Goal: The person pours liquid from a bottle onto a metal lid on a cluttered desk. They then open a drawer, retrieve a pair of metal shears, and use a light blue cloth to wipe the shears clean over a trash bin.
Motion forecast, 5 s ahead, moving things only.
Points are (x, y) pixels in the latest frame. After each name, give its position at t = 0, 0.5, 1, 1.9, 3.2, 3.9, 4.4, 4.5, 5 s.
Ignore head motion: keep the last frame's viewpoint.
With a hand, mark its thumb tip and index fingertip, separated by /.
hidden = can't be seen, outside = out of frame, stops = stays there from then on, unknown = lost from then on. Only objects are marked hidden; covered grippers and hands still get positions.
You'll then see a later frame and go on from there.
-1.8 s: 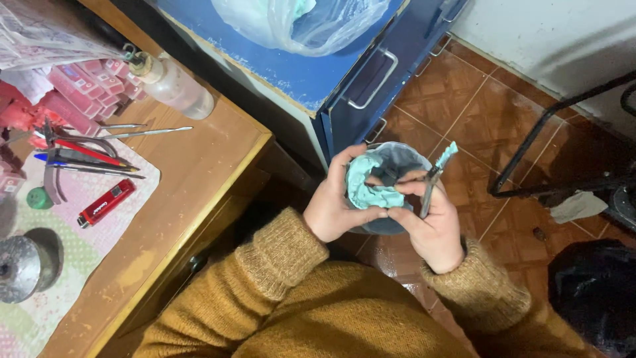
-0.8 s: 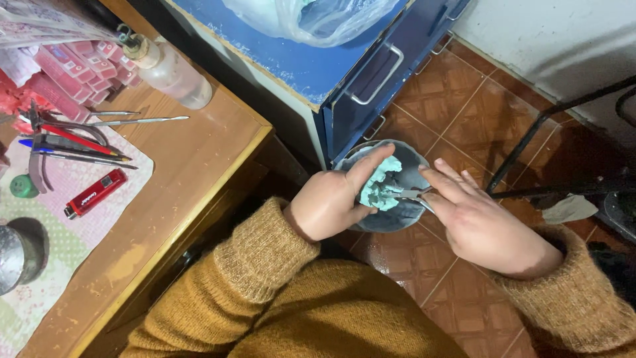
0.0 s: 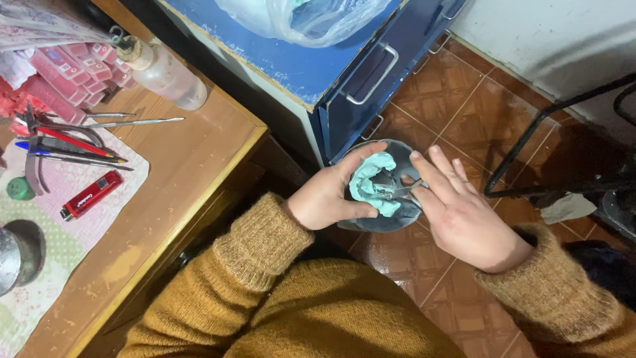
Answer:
light teal plaster dental cast: (371, 185) (372, 180) (372, 180) (369, 183) (373, 194) (370, 188) (381, 175) (371, 174) (377, 179)
metal plier-like shears: (405, 192) (402, 190) (402, 189) (400, 192) (401, 197) (399, 199) (413, 176) (415, 176) (408, 189)
left hand: (373, 218)/(387, 147) (378, 213)/(379, 138) (383, 211)/(379, 143) (379, 212)/(377, 149) (373, 222)/(381, 159) (374, 217)/(377, 153) (360, 193)/(381, 145) (347, 185)/(368, 138) (380, 212)/(389, 140)
right hand: (431, 210)/(417, 189) (432, 213)/(413, 185) (427, 210)/(412, 182) (428, 214)/(410, 193) (428, 216)/(409, 195) (429, 222)/(410, 207) (443, 194)/(417, 172) (443, 195)/(422, 174) (438, 207)/(420, 186)

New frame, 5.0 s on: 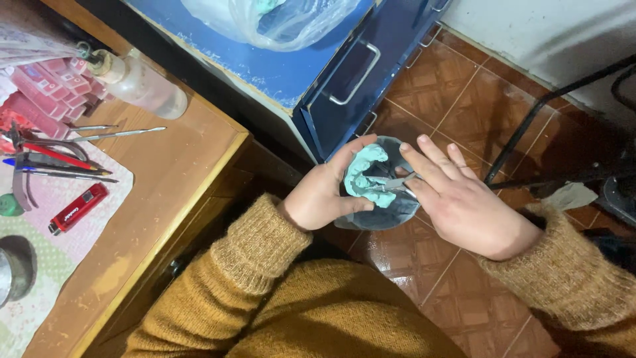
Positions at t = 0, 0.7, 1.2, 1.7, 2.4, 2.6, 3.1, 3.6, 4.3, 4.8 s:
light teal plaster dental cast: (366, 176) (362, 175) (363, 180) (363, 177) (365, 170) (367, 170) (377, 172) (382, 189) (375, 193) (377, 196)
metal plier-like shears: (399, 185) (395, 184) (399, 184) (397, 186) (413, 174) (414, 172) (419, 171) (413, 191) (409, 198) (408, 199)
left hand: (370, 209)/(376, 137) (376, 211)/(370, 142) (371, 213)/(373, 141) (375, 209)/(368, 140) (373, 202)/(374, 133) (375, 201)/(375, 131) (378, 203)/(384, 137) (384, 224)/(397, 149) (379, 229)/(393, 155) (374, 228)/(389, 157)
right hand: (429, 202)/(410, 181) (424, 207)/(410, 187) (430, 201)/(407, 181) (423, 205)/(411, 188) (449, 191)/(415, 165) (448, 188)/(419, 160) (450, 185)/(436, 152) (445, 206)/(414, 181) (440, 216)/(421, 196) (440, 216)/(420, 193)

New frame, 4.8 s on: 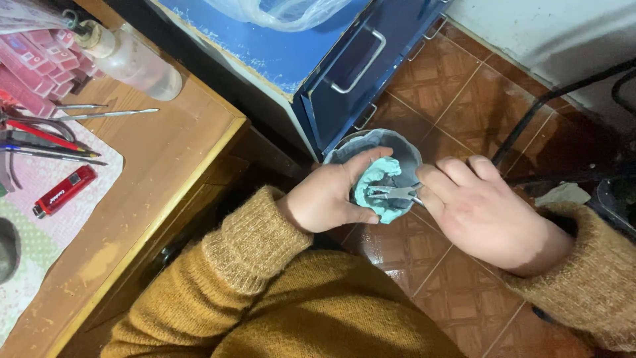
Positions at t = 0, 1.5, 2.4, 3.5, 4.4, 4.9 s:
left hand: (373, 222)/(391, 149) (375, 222)/(388, 150) (372, 204)/(387, 138) (370, 206)/(391, 145) (376, 214)/(393, 154) (378, 218)/(398, 162)
right hand: (441, 211)/(422, 188) (435, 205)/(425, 185) (450, 223)/(411, 190) (452, 225)/(415, 208) (451, 229)/(418, 223) (457, 228)/(433, 226)

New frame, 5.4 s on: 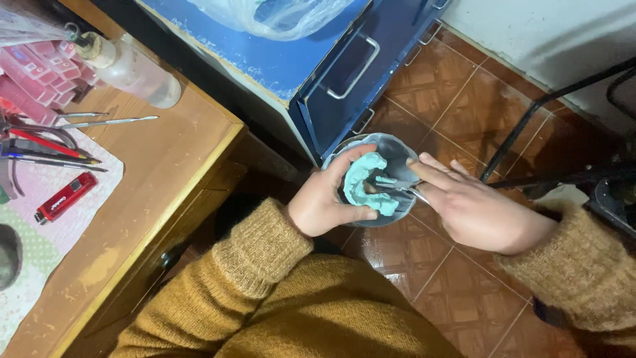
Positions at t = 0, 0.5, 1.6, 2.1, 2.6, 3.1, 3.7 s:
light teal plaster dental cast: (366, 184) (369, 179) (351, 175) (350, 177) (348, 178) (353, 183) (352, 185)
metal plier-like shears: (408, 186) (429, 170) (377, 182) (369, 184) (375, 189) (379, 185) (375, 188)
left hand: (375, 218)/(375, 146) (379, 214)/(375, 147) (366, 197)/(351, 142) (367, 202)/(343, 140) (359, 202)/(349, 142) (362, 206)/(362, 163) (363, 212)/(359, 166)
right hand: (448, 210)/(415, 186) (446, 203)/(428, 163) (380, 210)/(377, 150) (376, 215)/(361, 163) (382, 215)/(364, 180) (383, 215)/(372, 165) (384, 220)/(368, 182)

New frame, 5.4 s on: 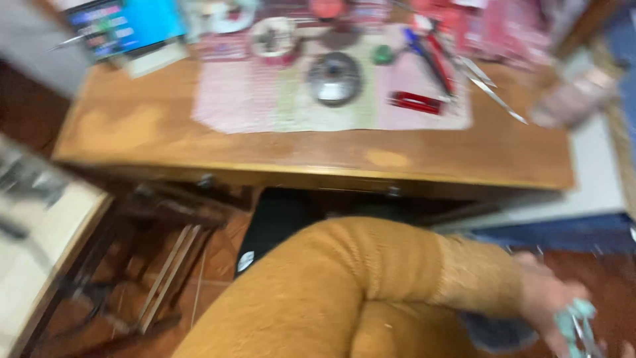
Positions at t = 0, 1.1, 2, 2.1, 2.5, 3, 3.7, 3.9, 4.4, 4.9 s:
light teal plaster dental cast: (574, 323) outside (633, 329) (631, 334) (627, 329) (618, 333) (614, 309) (606, 307) (608, 297) (593, 292)
metal plier-like shears: hidden (596, 343) (583, 338) (591, 340) (588, 341) (603, 348) (604, 347) (632, 349) (634, 338) (603, 327)
left hand: (554, 347)/(581, 312) outside outside outside (627, 357)/outside outside/(630, 333) (612, 337)/outside (602, 338)/outside (591, 310)/(617, 278) (579, 307)/(602, 271)

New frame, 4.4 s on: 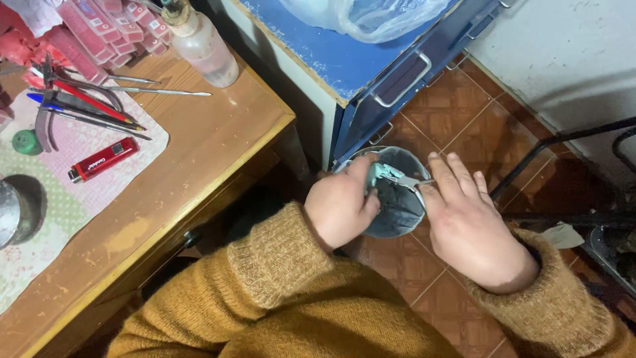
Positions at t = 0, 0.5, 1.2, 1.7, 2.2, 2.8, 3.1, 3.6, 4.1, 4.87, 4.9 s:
light teal plaster dental cast: (376, 176) (369, 178) (375, 180) (369, 176) (372, 171) (372, 184) (370, 184) (377, 193) (377, 199) (379, 179) (379, 179)
metal plier-like shears: (412, 185) (399, 188) (417, 191) (405, 186) (416, 193) (417, 198) (418, 199) (415, 206) (412, 211) (423, 206) (425, 204)
left hand: (374, 197)/(370, 156) (371, 197)/(362, 157) (373, 193)/(368, 163) (370, 190)/(358, 162) (373, 182)/(372, 162) (376, 193)/(380, 182) (373, 194)/(379, 188) (379, 202)/(385, 197) (378, 208)/(384, 204) (384, 184)/(392, 168) (384, 183)/(391, 166)
right hand: (440, 217)/(421, 184) (426, 224)/(414, 201) (439, 234)/(408, 186) (425, 222)/(415, 195) (436, 231)/(403, 195) (442, 233)/(406, 202) (440, 231)/(416, 212) (442, 238)/(414, 220) (435, 242)/(407, 224) (439, 246)/(409, 208) (440, 243)/(412, 204)

